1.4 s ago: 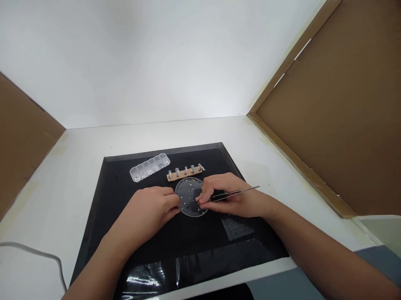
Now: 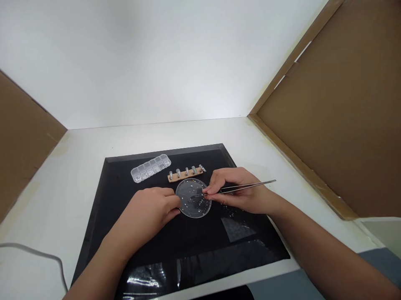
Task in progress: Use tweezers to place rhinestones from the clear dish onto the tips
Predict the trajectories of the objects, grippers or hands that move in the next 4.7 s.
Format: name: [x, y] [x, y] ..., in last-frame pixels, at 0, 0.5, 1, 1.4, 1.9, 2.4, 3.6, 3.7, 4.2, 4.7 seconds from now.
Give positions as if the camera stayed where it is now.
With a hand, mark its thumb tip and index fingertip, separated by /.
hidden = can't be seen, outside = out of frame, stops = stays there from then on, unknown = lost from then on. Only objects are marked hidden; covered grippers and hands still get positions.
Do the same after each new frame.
metal tweezers: [237, 187] [242, 180] [251, 167] [250, 162] [248, 161] [245, 161] [244, 165] stops
right hand: [209, 199]/[208, 196] [214, 187]/[215, 186] [221, 170]/[223, 169] [220, 164]/[222, 162] [220, 163]/[222, 162] [217, 164]/[219, 162] [216, 167]/[217, 166] [216, 168]/[217, 166] stops

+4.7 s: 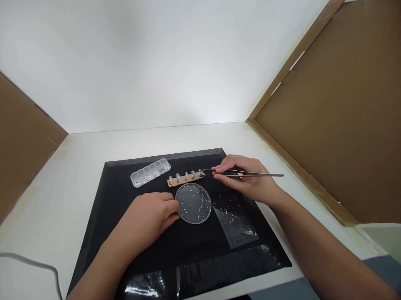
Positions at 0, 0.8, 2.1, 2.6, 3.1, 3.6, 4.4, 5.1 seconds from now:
metal tweezers: [243, 173] [244, 175] [248, 174] [253, 174] [240, 184] [234, 187] [229, 189] [227, 178]
left hand: [176, 213]/[178, 216] [177, 213]/[179, 215] [176, 212]/[176, 215] [183, 206]/[175, 213] [183, 213]/[182, 205] [179, 214]/[178, 215] [180, 212]/[176, 217] [177, 214]/[177, 214]
right hand: [216, 176]/[217, 174] [216, 176]/[217, 175] [220, 176]/[221, 172] [225, 174]/[227, 173] [215, 187]/[213, 185] [210, 192]/[208, 190] [206, 192]/[205, 191] [206, 184]/[209, 182]

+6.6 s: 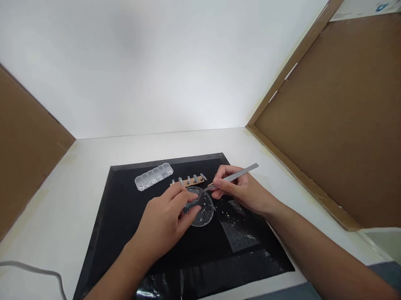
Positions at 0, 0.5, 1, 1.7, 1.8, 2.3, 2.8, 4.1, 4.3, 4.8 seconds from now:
metal tweezers: [229, 178] [229, 177] [231, 176] [230, 175] [231, 176] [236, 184] [236, 187] [234, 196] [234, 198] [232, 194]
left hand: [194, 206]/[197, 199] [193, 200]/[195, 200] [189, 201]/[192, 199] [193, 205]/[187, 213] [189, 202]/[181, 215] [174, 201]/[177, 203] [176, 205]/[179, 206] [181, 218]/[183, 214] stops
right hand: [212, 182]/[217, 183] [211, 180]/[216, 183] [211, 178]/[218, 180] [212, 175]/[219, 179] [211, 178]/[219, 179] [216, 193]/[216, 189] [215, 197]/[216, 194] [212, 196]/[210, 195] [212, 196]/[210, 194] [210, 193]/[209, 192]

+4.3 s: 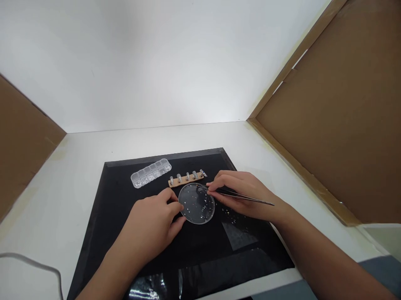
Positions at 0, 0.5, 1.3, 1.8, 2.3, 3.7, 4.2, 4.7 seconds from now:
metal tweezers: [236, 195] [234, 191] [232, 187] [235, 185] [246, 181] stops
right hand: [212, 193]/[211, 191] [210, 190]/[210, 189] [209, 187]/[209, 187] [211, 187]/[211, 185] [216, 178]/[216, 176] stops

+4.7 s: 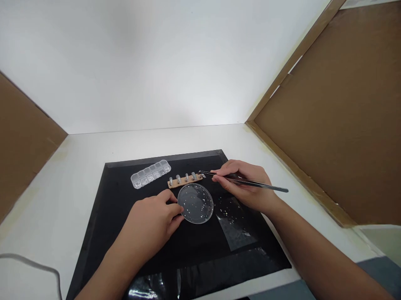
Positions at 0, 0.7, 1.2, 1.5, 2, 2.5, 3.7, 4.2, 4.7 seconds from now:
metal tweezers: [244, 182] [240, 182] [241, 181] [240, 182] [240, 182] [239, 183] [238, 184] [240, 186] [252, 173]
right hand: [215, 177]/[215, 176] [212, 179]/[213, 176] [212, 179]/[213, 177] [211, 179]/[212, 177] [210, 178]/[212, 177] [210, 178]/[212, 178] [211, 178]/[212, 177] [211, 183]/[213, 181] [222, 171]/[228, 167]

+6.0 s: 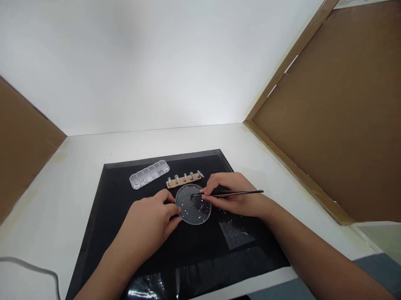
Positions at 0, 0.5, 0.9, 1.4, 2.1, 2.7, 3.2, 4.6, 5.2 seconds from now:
metal tweezers: [227, 193] [226, 201] [224, 199] [224, 200] [225, 199] [229, 193] [242, 180] [237, 177] [246, 173]
right hand: [205, 198]/[205, 196] [204, 208]/[205, 207] [202, 206]/[205, 205] [203, 206]/[205, 205] [202, 206]/[205, 205] [204, 199]/[208, 197] [212, 182]/[217, 180] [209, 178]/[214, 176] [218, 172]/[224, 169]

